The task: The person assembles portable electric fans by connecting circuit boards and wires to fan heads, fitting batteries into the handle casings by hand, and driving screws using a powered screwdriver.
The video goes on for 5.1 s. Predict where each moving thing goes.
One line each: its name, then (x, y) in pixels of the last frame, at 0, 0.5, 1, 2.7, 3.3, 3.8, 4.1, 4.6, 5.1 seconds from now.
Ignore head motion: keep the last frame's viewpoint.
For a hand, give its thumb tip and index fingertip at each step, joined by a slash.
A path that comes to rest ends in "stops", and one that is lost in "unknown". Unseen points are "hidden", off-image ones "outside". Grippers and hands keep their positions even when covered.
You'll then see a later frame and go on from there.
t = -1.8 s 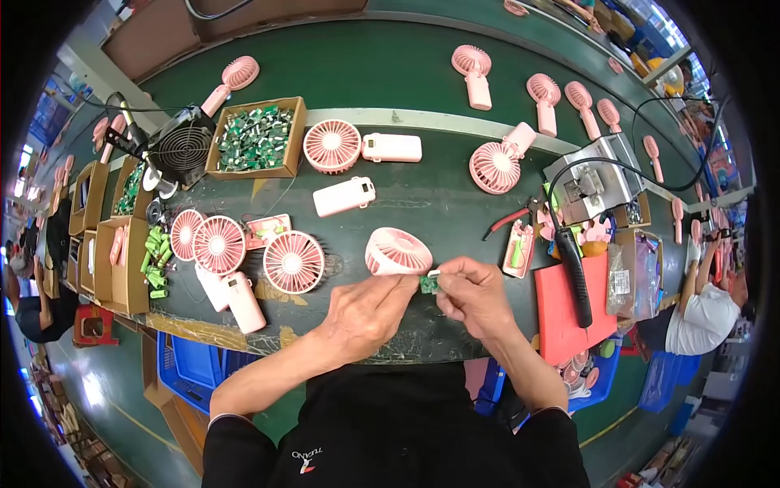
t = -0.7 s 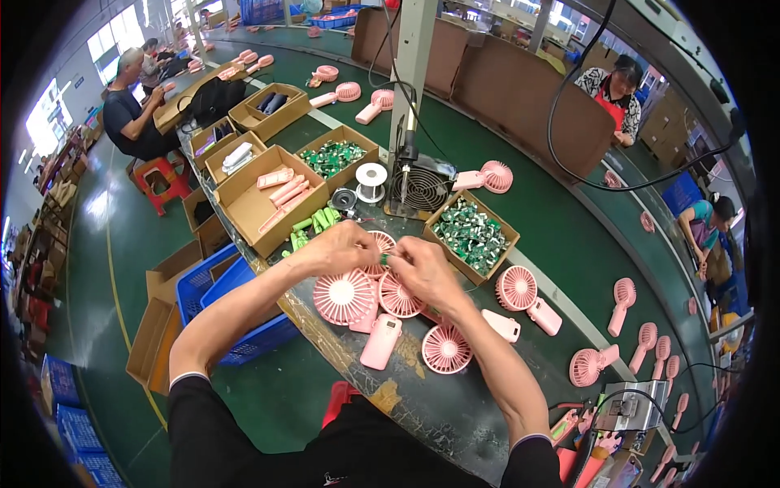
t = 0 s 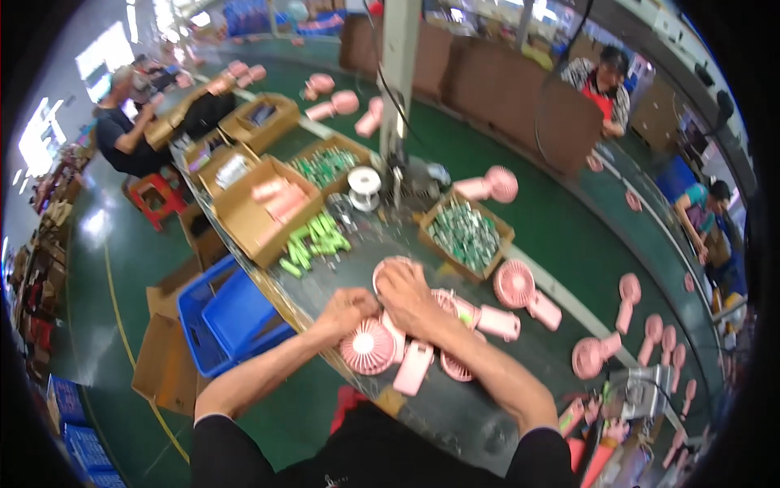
pink fan head: (367, 346) (407, 366) (373, 278) (375, 255) (379, 258) (382, 256) (379, 255) (347, 333) (335, 332)
small green circuit board: hidden hidden (403, 237) (399, 218) (400, 219) (402, 217) (402, 216) hidden hidden
pink handheld fan: (392, 299) (442, 327) stops
pink handheld fan: (420, 348) (469, 364) stops
left hand: (374, 309)/(376, 313) (426, 327)/(428, 332) (388, 241)/(390, 246) (386, 216)/(387, 220) (385, 218)/(389, 222) (386, 216)/(390, 218) (383, 213)/(388, 219) (351, 297)/(358, 300) (337, 293)/(342, 295)
right hand: (388, 301)/(382, 284) (443, 324)/(445, 312) (408, 236)/(411, 242) (405, 218)/(405, 224) (406, 220)/(406, 224) (408, 217)/(408, 221) (410, 216)/(409, 221) (353, 224)/(358, 221) (438, 272)/(438, 271)

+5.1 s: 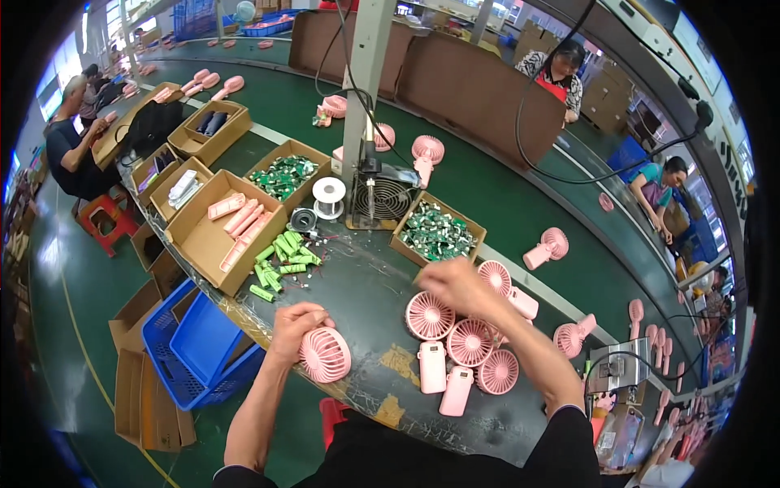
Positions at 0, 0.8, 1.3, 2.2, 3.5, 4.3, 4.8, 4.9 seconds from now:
pink fan head: (324, 355) (311, 349) (327, 351) (416, 356) (411, 361) (408, 403) (399, 412) (396, 414)
small green circuit board: hidden hidden (455, 233) (434, 296) (433, 307) (421, 353) (421, 364) (420, 364)
left hand: (321, 315)/(327, 316) (303, 307)/(308, 310) (321, 312)/(327, 314) (407, 310)/(419, 306) (408, 319)/(417, 316) (402, 362)/(412, 356) (400, 371)/(411, 367) (398, 371)/(410, 369)
right hand: (425, 283)/(424, 282) (425, 235)/(433, 230) (456, 239)/(453, 234) (440, 285)/(430, 283) (438, 312)/(431, 298) (421, 354)/(416, 341) (422, 365)/(416, 349) (421, 367)/(414, 351)

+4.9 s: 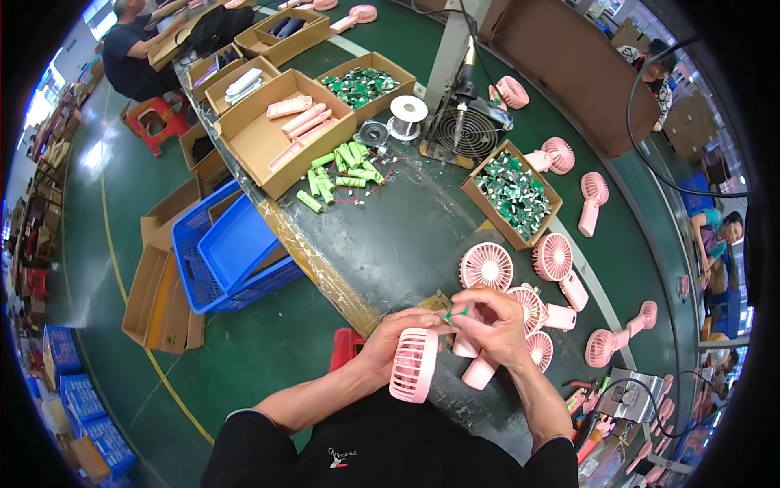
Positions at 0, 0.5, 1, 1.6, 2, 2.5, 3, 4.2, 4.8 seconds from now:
pink fan head: (413, 365) (401, 362) (415, 362) (411, 356) (360, 295) (334, 285) (335, 278) (352, 277) (415, 312)
small green circuit board: (455, 315) (439, 312) (448, 311) (451, 305) hidden hidden hidden hidden hidden
pink fan with open handle and dangling board: (509, 93) (509, 93) (509, 93) (509, 93) (509, 93) (547, 133) (617, 177) hidden hidden
left hand: (428, 317)/(442, 317) (419, 315)/(433, 313) (425, 317)/(433, 317) (423, 309)/(433, 310) (367, 253)/(374, 255) (343, 243)/(349, 249) (342, 235)/(347, 242) (361, 234)/(368, 237) (437, 264)/(445, 267)
right hand: (455, 319)/(453, 298) (448, 311)/(443, 292) (455, 307)/(454, 287) (458, 314)/(457, 295) (547, 197)/(550, 183) (533, 137)/(540, 151) (637, 188)/(629, 196) (442, 203)/(444, 203) (455, 232)/(455, 233)

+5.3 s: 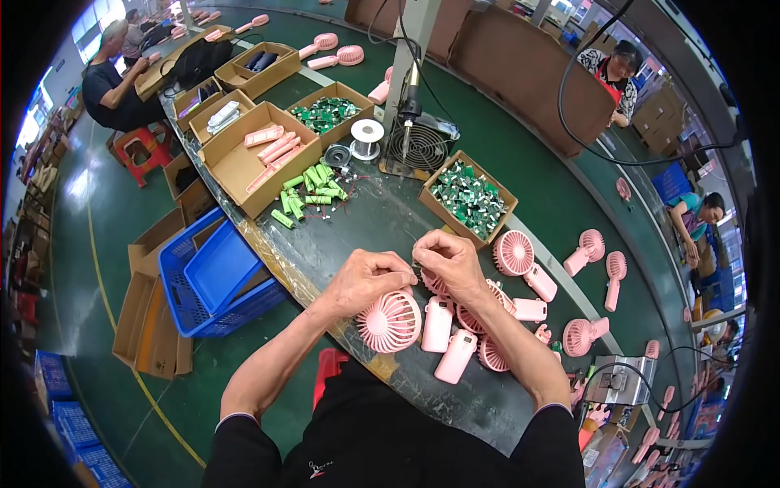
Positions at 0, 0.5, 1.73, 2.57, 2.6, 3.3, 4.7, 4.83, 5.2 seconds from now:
pink fan head: (389, 321) (391, 322) (406, 266) (401, 246) (401, 245) (402, 239) (395, 226) (395, 225) (393, 220)
small green circuit board: hidden (414, 255) (415, 208) (412, 189) (412, 189) (413, 187) (410, 178) stops
left hand: (408, 277)/(413, 280) (403, 277)/(410, 279) (394, 217)/(400, 223) (395, 196)/(396, 203) (395, 196)/(396, 203) (393, 192)/(395, 197) (391, 181)/(392, 186) (391, 179)/(391, 184) (393, 176)/(390, 180)
right hand: (417, 254)/(417, 254) (424, 247)/(424, 251) (429, 205)/(430, 205) (424, 195)/(429, 191) (423, 195)/(428, 191) (424, 191)/(429, 186) (420, 185)/(424, 179) stops

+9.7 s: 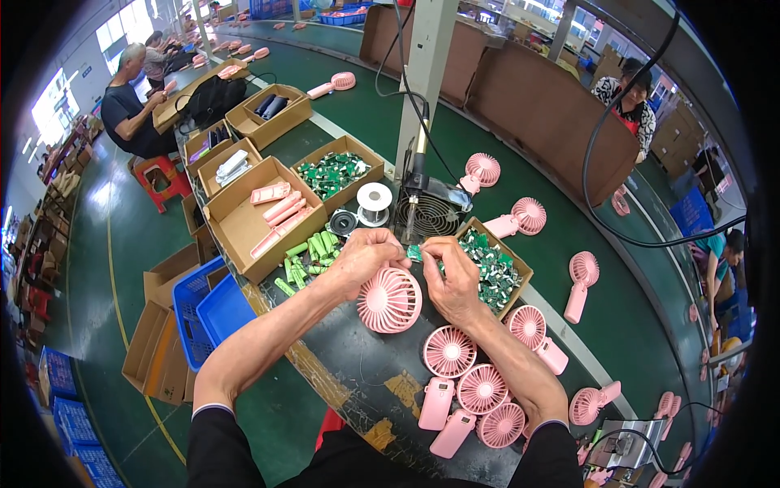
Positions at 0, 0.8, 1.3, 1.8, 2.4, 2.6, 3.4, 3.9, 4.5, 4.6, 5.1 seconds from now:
pink fan head: (389, 300) (387, 295) (386, 295) (387, 308) (375, 354) (385, 371) (460, 486) (459, 463) (466, 467) (463, 468) (471, 475)
small green circuit board: (414, 253) (413, 250) (412, 249) (415, 260) (407, 303) (419, 323) (506, 469) (502, 440) (509, 443) (505, 448) (502, 457)
pink handle casing with green battery: hidden hidden hidden hidden hidden hidden (561, 464) (550, 463) (522, 478) (517, 481) outside
left hand: (400, 251)/(402, 255) (399, 247)/(399, 251) (396, 248)/(398, 251) (399, 260)/(401, 262) (390, 304)/(391, 310) (400, 326)/(398, 331) (492, 466)/(488, 469) (493, 443)/(489, 443) (501, 447)/(505, 438) (501, 447)/(502, 443) (494, 461)/(500, 455)

